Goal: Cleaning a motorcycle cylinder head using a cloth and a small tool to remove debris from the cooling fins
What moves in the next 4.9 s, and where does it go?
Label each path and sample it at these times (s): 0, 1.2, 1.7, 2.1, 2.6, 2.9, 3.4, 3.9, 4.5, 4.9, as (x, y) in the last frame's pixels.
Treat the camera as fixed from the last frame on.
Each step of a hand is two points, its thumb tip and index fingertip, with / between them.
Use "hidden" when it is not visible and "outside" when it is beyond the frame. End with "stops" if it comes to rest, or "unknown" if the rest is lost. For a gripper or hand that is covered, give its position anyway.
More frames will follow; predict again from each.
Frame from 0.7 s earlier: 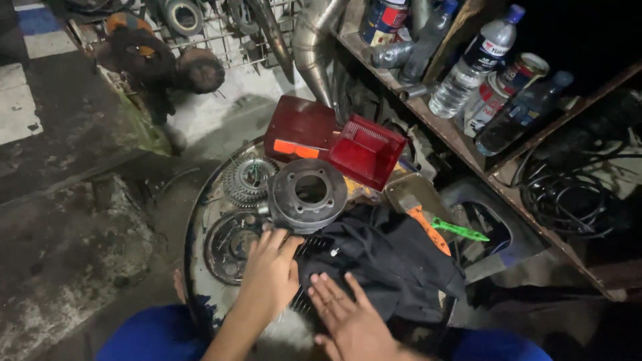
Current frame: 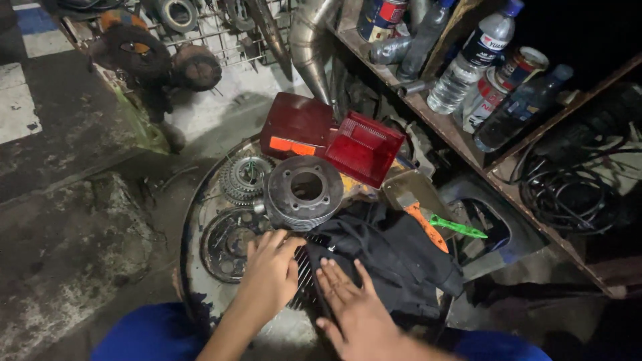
left hand: (288, 266)/(303, 243) (283, 265)/(299, 242) (281, 265)/(296, 243) (281, 265)/(297, 242) (281, 265)/(295, 242) (282, 264)/(292, 234) (283, 264)/(294, 238) stops
right hand: (317, 323)/(317, 273) (310, 334)/(303, 283) (309, 338)/(305, 283) (304, 345)/(299, 294) (317, 315)/(313, 270) (316, 316)/(311, 269) (308, 344)/(299, 293) (317, 318)/(311, 269) (313, 323)/(308, 274) (315, 325)/(312, 271)

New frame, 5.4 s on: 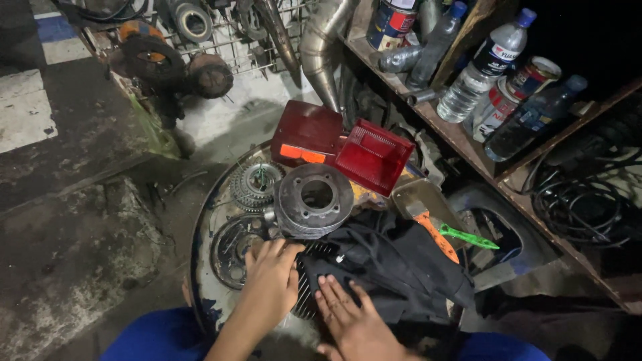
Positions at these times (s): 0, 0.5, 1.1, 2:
right hand: (316, 347)/(317, 294) (317, 340)/(323, 285) (344, 339)/(332, 311) outside/(317, 319)

